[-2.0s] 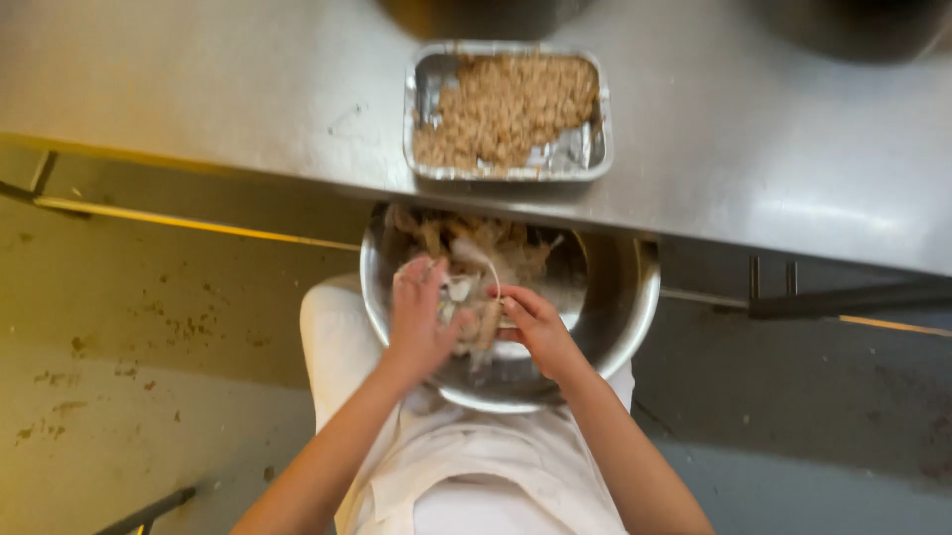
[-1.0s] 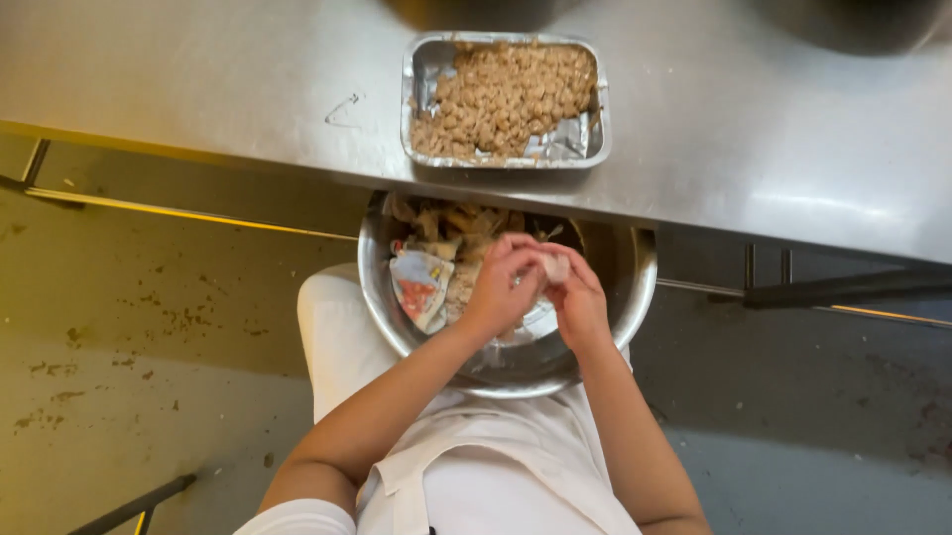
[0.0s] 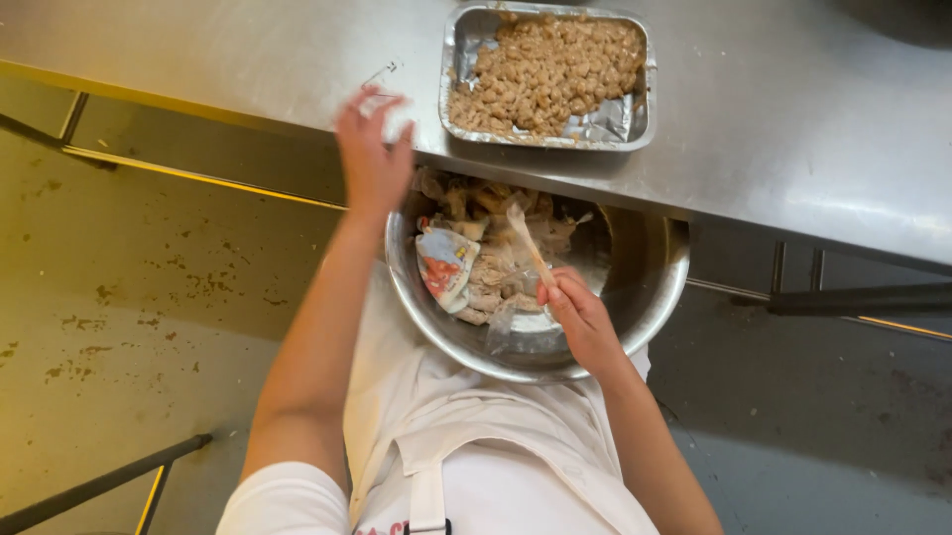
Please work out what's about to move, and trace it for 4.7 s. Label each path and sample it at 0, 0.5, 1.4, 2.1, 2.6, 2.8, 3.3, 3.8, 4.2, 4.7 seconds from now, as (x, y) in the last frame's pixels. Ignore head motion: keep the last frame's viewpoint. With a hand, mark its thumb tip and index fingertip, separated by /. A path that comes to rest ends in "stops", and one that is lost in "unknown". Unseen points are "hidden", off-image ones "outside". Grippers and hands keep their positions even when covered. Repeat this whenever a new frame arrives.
open safety pin: (381, 79) (490, 196) (378, 105) stops
small sausage in clear casing: (546, 282) (548, 263) (548, 285) (532, 325) (539, 326) (537, 306) (684, 309) (558, 282) (527, 294) (523, 308)
left hand: (414, 124)/(407, 99) (472, 200)/(490, 195) (542, 217)/(581, 213) (513, 258)/(527, 257) (527, 309)/(547, 284) (522, 307)/(522, 299) (508, 126)/(546, 99) (553, 291)/(562, 303) (531, 277)/(533, 276) (514, 311)/(512, 310)
right hand: (551, 287)/(539, 309) (573, 242)/(565, 240) (557, 240)/(545, 262) (530, 307)/(516, 305) (528, 298)/(521, 306) (537, 303)/(530, 314) (691, 290)/(667, 298) (532, 277)/(543, 269) (524, 296)/(526, 290) (528, 305)/(529, 296)

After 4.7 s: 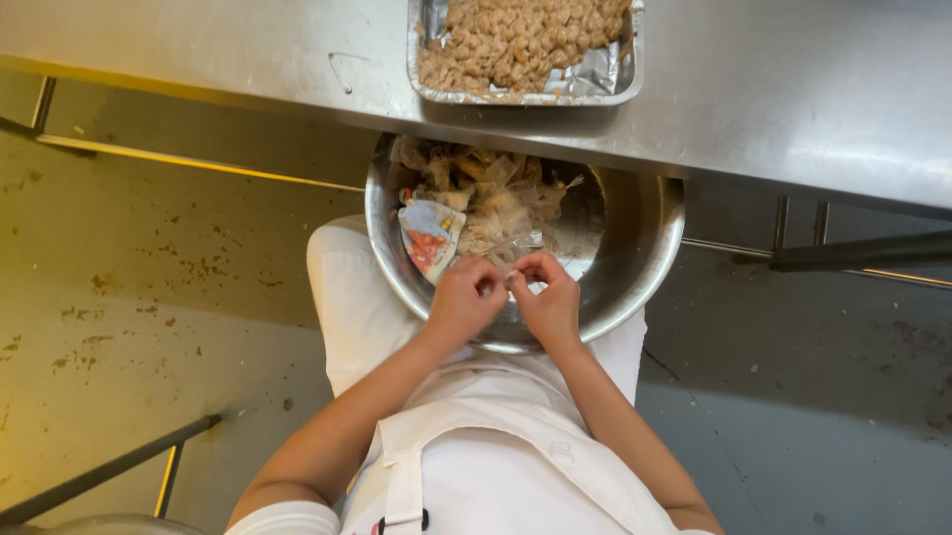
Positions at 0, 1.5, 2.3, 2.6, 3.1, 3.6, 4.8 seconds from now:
patterned white cloth: (430, 238) (460, 259) (431, 270) stops
small sausage in clear casing: (510, 279) (463, 272) hidden hidden hidden hidden hidden
small sausage in clear casing: hidden hidden hidden hidden (505, 308) (510, 323) (544, 283)
left hand: (501, 283)/(500, 282) (448, 240)/(457, 252) (509, 216)/(527, 193) (452, 274)/(465, 252) (494, 318)/(505, 308) (525, 269)/(526, 266) (537, 264)/(533, 267)
right hand: (516, 276)/(516, 267) (479, 283)/(471, 294) (524, 293)/(520, 271) (508, 293)/(510, 279) (501, 291)/(506, 293) (519, 298)/(509, 280) (551, 274)/(545, 283)

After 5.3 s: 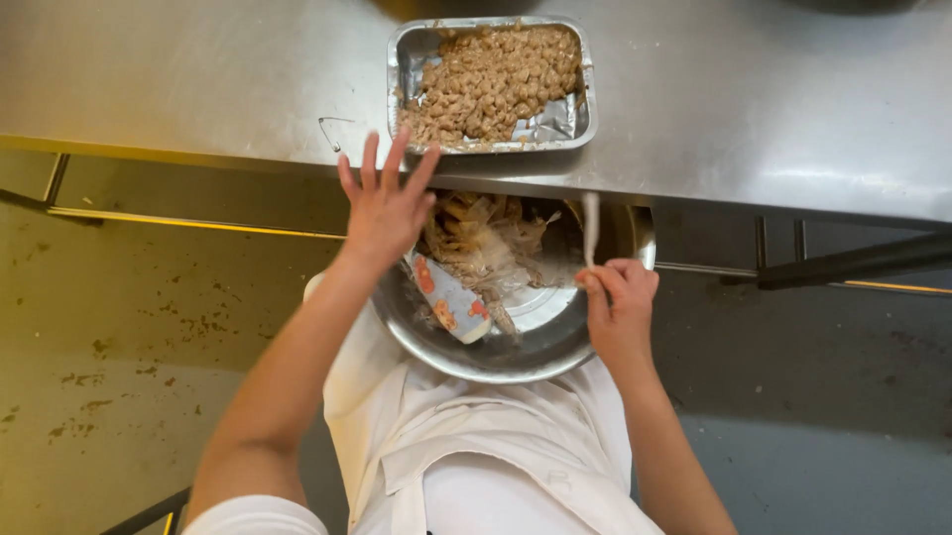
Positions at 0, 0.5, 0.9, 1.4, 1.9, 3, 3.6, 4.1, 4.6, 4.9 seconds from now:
patterned white cloth: (449, 299) (449, 299) (449, 299) (449, 299) (449, 299) (449, 299) (420, 255) (406, 276) stops
open safety pin: (332, 131) (332, 131) (332, 131) (327, 113) (322, 95) (305, 106) stops
small sausage in clear casing: (593, 282) (505, 287) (469, 299) (493, 263) (496, 279) (487, 314) (497, 335) (475, 291) hidden hidden
left hand: (428, 190)/(437, 147) (488, 256)/(498, 270) (347, 148)/(326, 105) (441, 219)/(463, 213) (328, 96)/(334, 91) (478, 309)/(478, 309) (489, 313)/(482, 297) (418, 252)/(410, 219) (475, 86)/(484, 29) (478, 287)/(486, 266)
right hand: (585, 276)/(578, 281) (515, 254)/(509, 262) (493, 281)/(487, 278) (521, 245)/(517, 244) (521, 255)/(514, 256) (493, 313)/(482, 303) (487, 303)/(482, 305) (476, 273)/(467, 272) (521, 276)/(512, 284) (513, 272)/(512, 273)

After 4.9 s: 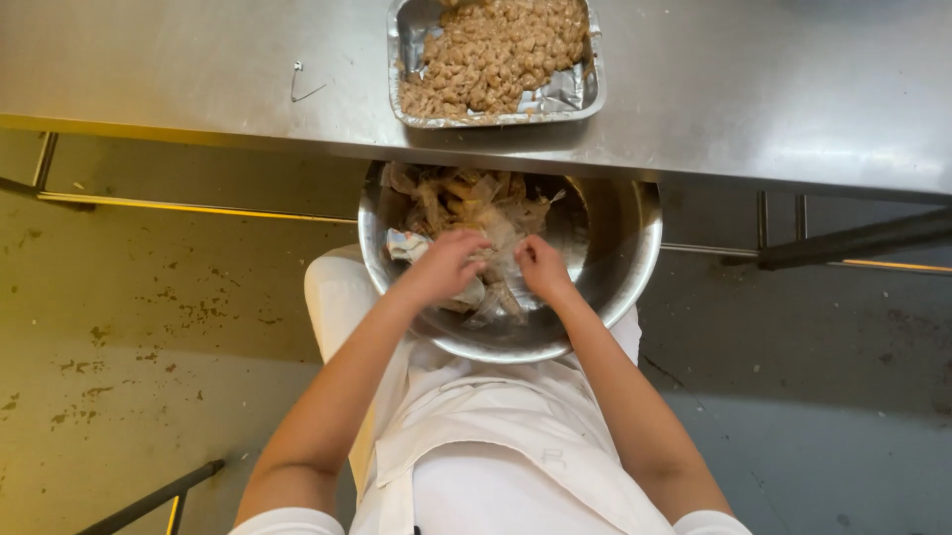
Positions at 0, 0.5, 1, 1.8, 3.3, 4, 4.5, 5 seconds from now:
small sausage in clear casing: hidden (510, 269) (511, 300) (635, 273) (500, 292) (503, 314) (480, 276) (482, 264)
left hand: (483, 269)/(491, 248) (497, 220)/(504, 228) (441, 208)/(460, 191) (459, 93)/(470, 85) (492, 297)/(488, 293) (483, 261)/(482, 256) (473, 247)/(481, 254) (479, 274)/(486, 248)
right hand: (517, 254)/(516, 254) (510, 241)/(493, 239) (507, 266)/(498, 277) (642, 242)/(622, 250) (501, 290)/(502, 280) (499, 290)/(489, 289) (487, 271)/(483, 271) (503, 266)/(492, 256)

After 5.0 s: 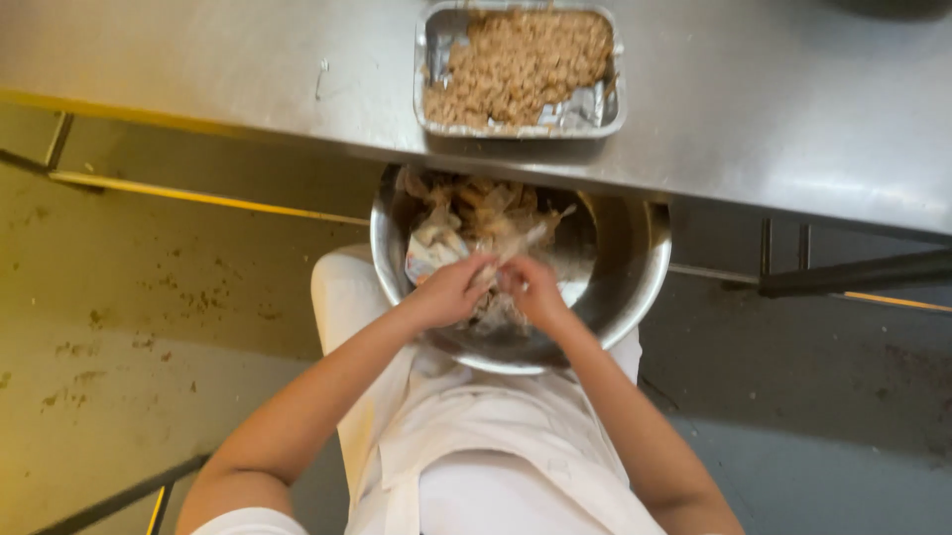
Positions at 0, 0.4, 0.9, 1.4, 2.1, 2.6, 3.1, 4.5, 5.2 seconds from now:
patterned white cloth: (431, 253) (431, 253) (431, 253) (431, 253) (431, 253) (431, 253) (431, 253) (431, 253) (482, 314)
small sausage in clear casing: hidden hidden hidden (500, 338) (521, 308) (603, 311) (497, 256) (525, 307) (486, 316)
left hand: (488, 282)/(496, 258) (486, 168)/(496, 143) (462, 303)/(464, 286) (461, 232)/(472, 257) (509, 307)/(504, 296) (430, 155)/(459, 97) (507, 279)/(515, 293) (522, 305)/(519, 302) (483, 293)/(483, 304)
right hand: (511, 277)/(500, 266) (508, 279)/(505, 287) (505, 277)/(498, 292) (502, 309)/(496, 318) (519, 309)/(517, 313) (598, 285)/(584, 302) (525, 250)/(520, 249) (520, 314)/(515, 309) (487, 317)/(483, 314)

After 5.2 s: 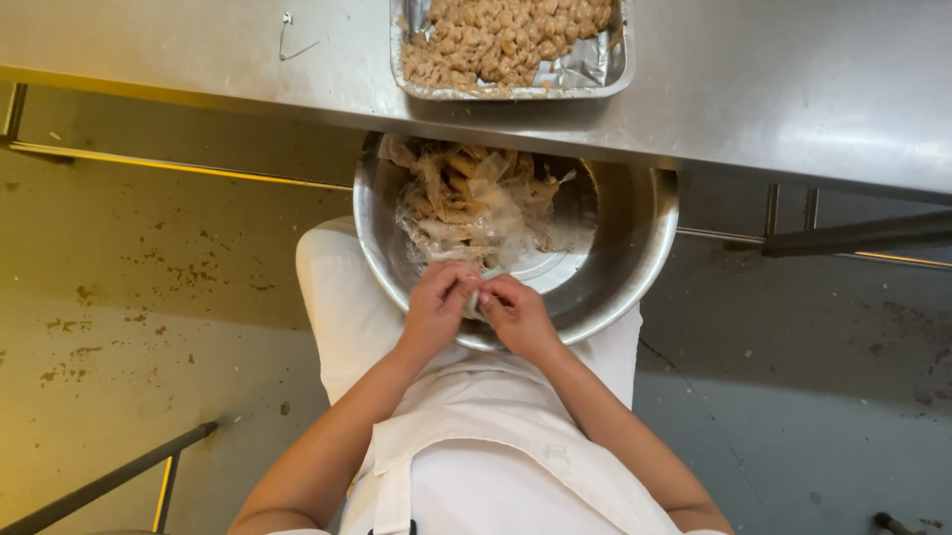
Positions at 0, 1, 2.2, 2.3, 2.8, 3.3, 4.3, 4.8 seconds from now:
patterned white cloth: (473, 302) (480, 329) stops
small sausage in clear casing: hidden (489, 202) (508, 271) (527, 269) (591, 259) (491, 283) (499, 293) (504, 315)
left hand: (475, 275)/(476, 286) (496, 220)/(500, 197) (502, 276)/(493, 265) (510, 258)/(507, 250) (425, 141)/(446, 91) (482, 243)/(486, 253) (495, 297)/(498, 286) (479, 257)/(483, 248)
right hand: (481, 296)/(476, 294) (493, 203)/(486, 203) (507, 275)/(502, 279) (527, 268)/(525, 279) (584, 250)/(578, 255) (506, 256)/(502, 255) (500, 295)/(505, 284) (499, 290)/(489, 292)

